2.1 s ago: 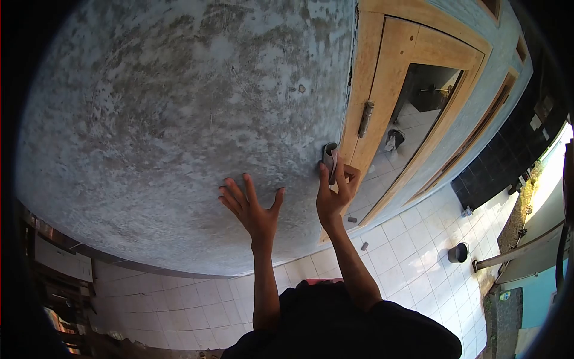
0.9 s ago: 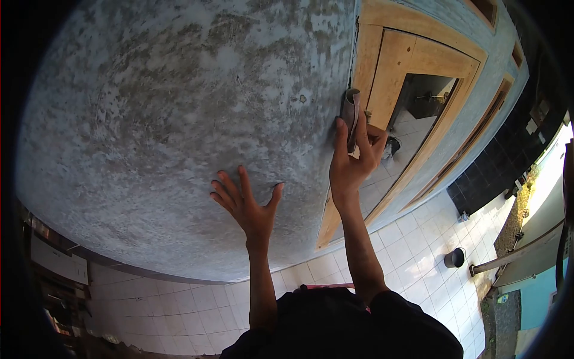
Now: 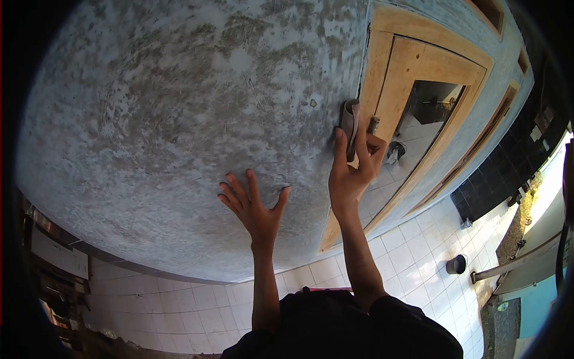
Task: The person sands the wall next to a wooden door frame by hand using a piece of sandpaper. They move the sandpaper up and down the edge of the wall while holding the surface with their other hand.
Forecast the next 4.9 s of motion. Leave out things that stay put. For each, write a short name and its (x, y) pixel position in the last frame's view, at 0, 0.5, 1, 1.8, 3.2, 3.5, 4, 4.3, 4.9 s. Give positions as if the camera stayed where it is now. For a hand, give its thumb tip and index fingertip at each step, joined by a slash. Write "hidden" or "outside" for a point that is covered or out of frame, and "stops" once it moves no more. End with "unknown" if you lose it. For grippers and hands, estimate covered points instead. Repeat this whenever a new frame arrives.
rolled piece of sandpaper: (350, 126) (345, 139) (348, 135) (353, 138) (348, 140) (352, 124) (347, 141) (354, 127) (331, 168)
right hand: (341, 132)/(358, 118) (338, 143)/(355, 129) (338, 141)/(357, 127) (344, 143)/(361, 129) (340, 144)/(358, 131) (341, 136)/(360, 120) (338, 147)/(357, 133) (344, 139)/(362, 124) (324, 171)/(340, 158)

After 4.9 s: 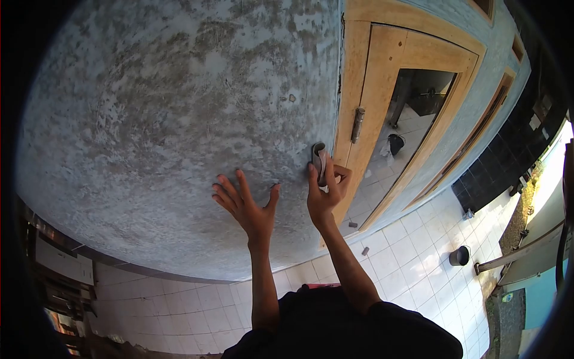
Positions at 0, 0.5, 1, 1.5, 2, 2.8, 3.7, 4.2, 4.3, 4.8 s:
rolled piece of sandpaper: (319, 162) (314, 166) (297, 160) (293, 159) (296, 170) (305, 158) (303, 161) (303, 164) (304, 163) (310, 146)
right hand: (313, 166)/(328, 152) (307, 171)/(319, 155) (294, 171)/(306, 154) (292, 173)/(303, 156) (296, 179)/(306, 163) (299, 170)/(311, 153) (297, 170)/(309, 153) (302, 170)/(315, 154) (298, 171)/(308, 154) (295, 159)/(313, 141)

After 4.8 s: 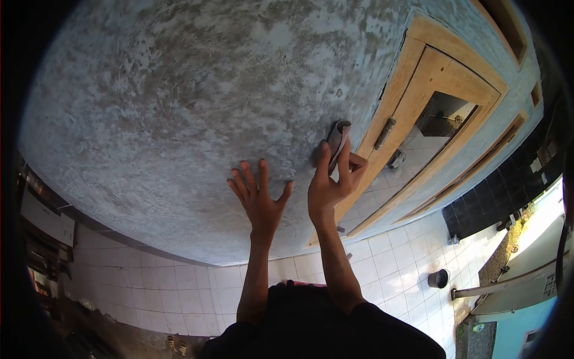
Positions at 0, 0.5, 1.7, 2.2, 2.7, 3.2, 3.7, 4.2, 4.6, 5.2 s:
rolled piece of sandpaper: (337, 144) (347, 139) (326, 162) (320, 156) (315, 158) (334, 176) (337, 186) (337, 187) (339, 182) (344, 172)
right hand: (320, 153)/(341, 140) (329, 150)/(351, 137) (314, 168)/(333, 154) (310, 166)/(328, 150) (309, 168)/(326, 153) (326, 178)/(343, 167) (329, 187)/(345, 177) (329, 188)/(345, 178) (331, 182)/(347, 173) (334, 175)/(352, 164)

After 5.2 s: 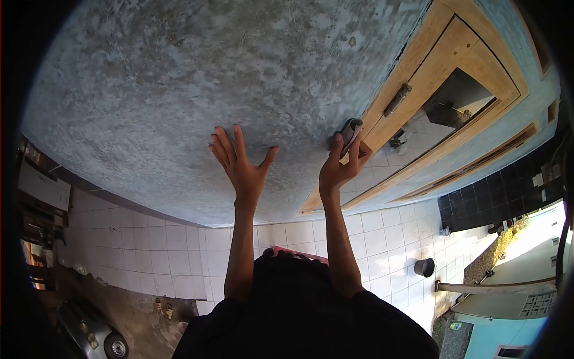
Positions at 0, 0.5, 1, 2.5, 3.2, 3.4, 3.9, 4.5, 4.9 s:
rolled piece of sandpaper: (348, 136) (349, 139) (348, 139) (330, 152) (343, 137) (331, 152) (334, 156) (340, 149) (332, 154)
right hand: (336, 139)/(358, 130) (337, 142)/(357, 134) (337, 142)/(358, 133) (324, 151)/(343, 141) (331, 142)/(352, 132) (323, 153)/(341, 141) (324, 157)/(343, 147) (329, 152)/(351, 142) (324, 157)/(344, 148)

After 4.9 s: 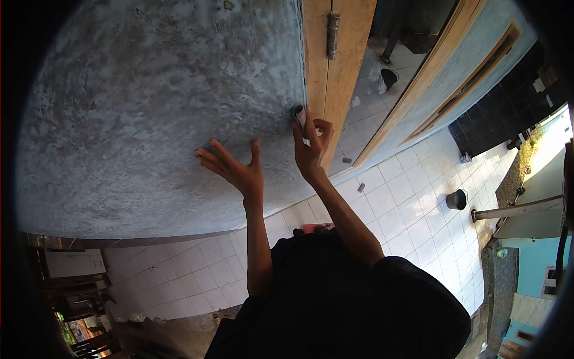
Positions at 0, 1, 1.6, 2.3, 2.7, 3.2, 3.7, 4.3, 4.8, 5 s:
rolled piece of sandpaper: (300, 120) (303, 115) (308, 133) (303, 112) (303, 104) (303, 99) (305, 106) (303, 117) (304, 105) (303, 97)
right hand: (294, 127)/(309, 110) (296, 124)/(312, 106) (300, 137)/(313, 121) (296, 120)/(311, 102) (293, 113)/(311, 93) (293, 108)/(310, 88) (296, 113)/(312, 95) (293, 119)/(309, 100) (294, 112)/(309, 93) (294, 102)/(310, 83)

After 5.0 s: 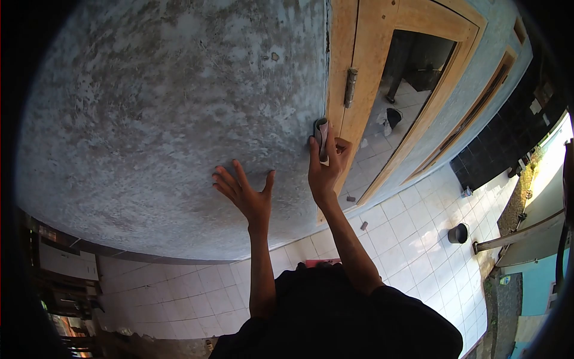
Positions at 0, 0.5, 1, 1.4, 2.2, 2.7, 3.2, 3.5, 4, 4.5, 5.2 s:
rolled piece of sandpaper: (321, 139) (315, 149) (315, 146) (315, 151) (316, 144) (316, 148) (314, 144) (319, 139) (314, 149) (315, 140) (323, 133)

